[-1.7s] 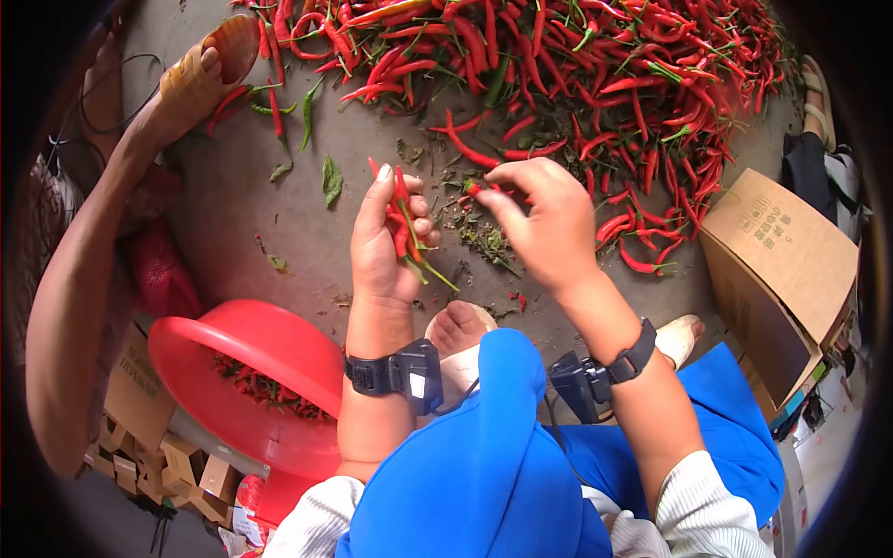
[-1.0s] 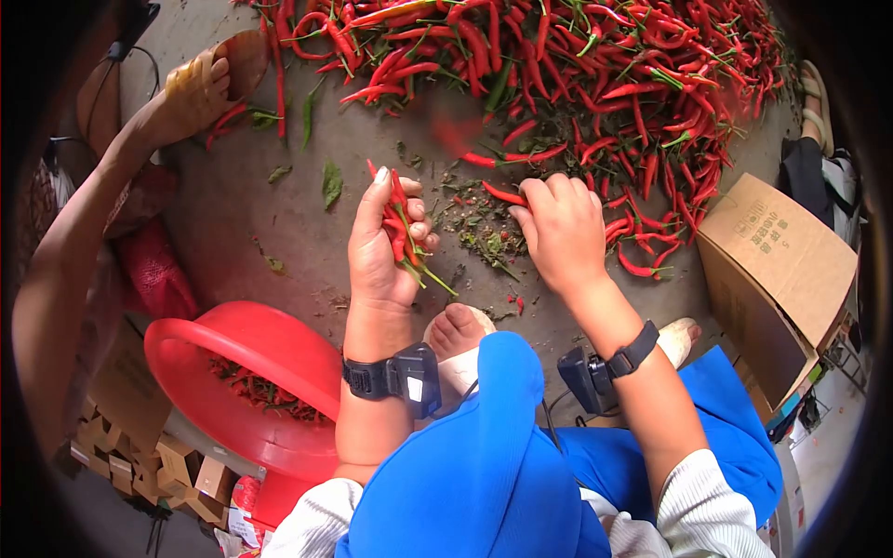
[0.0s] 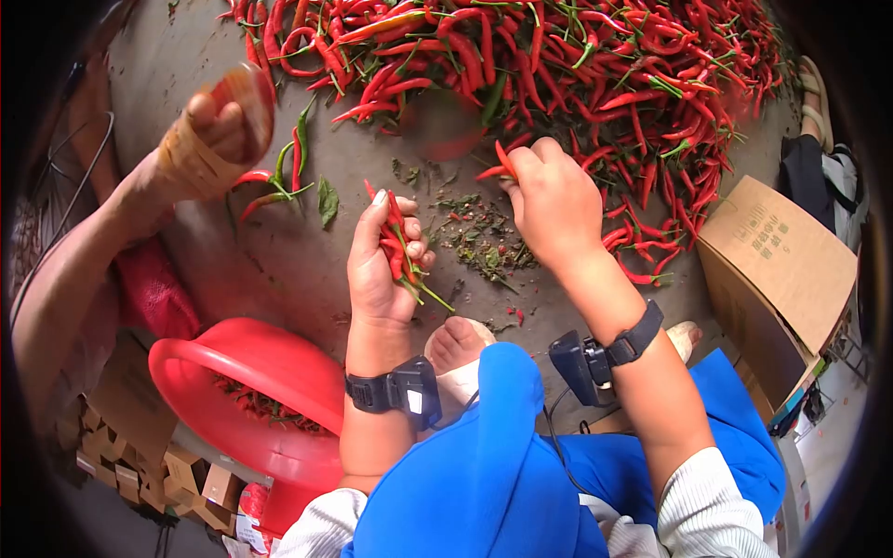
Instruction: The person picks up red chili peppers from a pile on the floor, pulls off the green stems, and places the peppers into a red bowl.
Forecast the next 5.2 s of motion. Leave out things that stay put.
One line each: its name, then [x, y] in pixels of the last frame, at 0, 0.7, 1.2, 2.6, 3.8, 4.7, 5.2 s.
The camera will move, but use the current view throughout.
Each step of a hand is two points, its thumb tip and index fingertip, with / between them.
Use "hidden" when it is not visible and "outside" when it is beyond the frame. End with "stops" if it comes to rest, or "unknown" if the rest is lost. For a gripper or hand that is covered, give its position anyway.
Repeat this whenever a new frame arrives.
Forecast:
bunch of red chili peppers: [396, 246] [398, 245] [415, 248] [402, 260] [421, 251] [477, 258] [472, 259]
handful of red chili peppers: [505, 167] [545, 226] [530, 238] [577, 255] [606, 216] [571, 221] [611, 232]
left hand: [375, 200]/[403, 206] [377, 199]/[405, 207] [417, 208]/[433, 205] [376, 202]/[405, 198] [418, 213]/[428, 208] [491, 228]/[505, 217] [488, 231]/[498, 230]
right hand: [511, 181]/[519, 170] [567, 184]/[504, 166] [509, 228]/[496, 178] [550, 265]/[546, 260] [586, 213]/[600, 199] [549, 207]/[539, 205] [602, 187]/[577, 196]

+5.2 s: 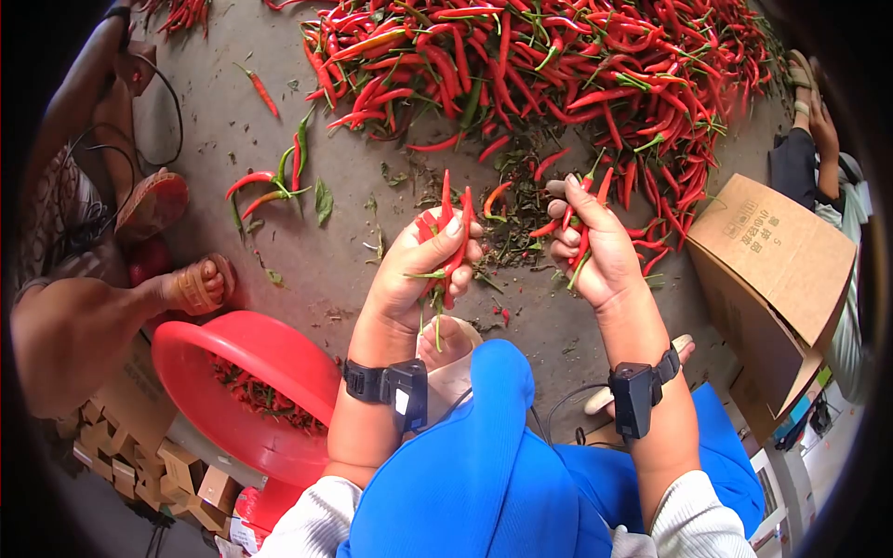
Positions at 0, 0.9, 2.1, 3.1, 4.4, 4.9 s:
bunch of red chili peppers: [445, 248] [407, 244] [474, 194] [427, 257] [432, 241] [427, 241]
handful of red chili peppers: [582, 223] [465, 196] hidden hidden hidden hidden
long red chili pepper: hidden hidden hidden hidden [604, 193] [585, 229]
left hand: [458, 221]/[471, 222] [420, 202]/[413, 207] [490, 206]/[474, 197] [440, 230]/[446, 224] [444, 214]/[447, 210] [443, 215]/[445, 215]
right hand: [570, 179]/[548, 190] [457, 213]/[485, 205] [837, 323]/[845, 320] [578, 231]/[585, 202] [596, 204]/[587, 204] [597, 202]/[572, 203]

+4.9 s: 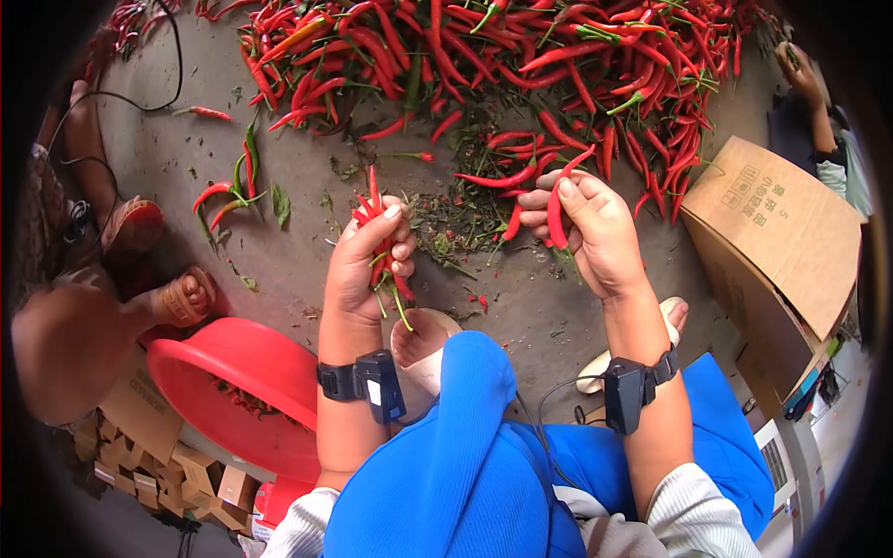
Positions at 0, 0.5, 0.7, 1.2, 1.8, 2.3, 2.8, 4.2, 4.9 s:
bunch of red chili peppers: [378, 237] [412, 239] [388, 246] [471, 255] [428, 246] [382, 256] [378, 257] [387, 249] [389, 241]
long red chili pepper: [557, 206] [427, 242] [476, 265] hidden hidden hidden hidden hidden hidden
curved red chili pepper: [541, 172] [541, 172] [541, 166] [580, 202] [614, 231] hidden hidden hidden hidden
small bunch of red chili peppers: hidden hidden hidden hidden hidden [520, 206] [606, 191] [562, 237] [574, 230]
left hand: [392, 208]/[395, 206] [385, 195]/[427, 199] [388, 210]/[403, 209] [473, 259]/[480, 251] [462, 262]/[453, 254] [400, 240]/[398, 228] [391, 242]/[391, 229] [399, 240]/[408, 220] [404, 233]/[413, 213]
right hand: [566, 176]/[538, 179] [460, 229]/[459, 207] [537, 179]/[557, 170] [593, 196]/[591, 162] [655, 228]/[610, 161] [531, 210]/[504, 189] [575, 170]/[568, 168] [545, 237]/[563, 229] [551, 230]/[563, 226]

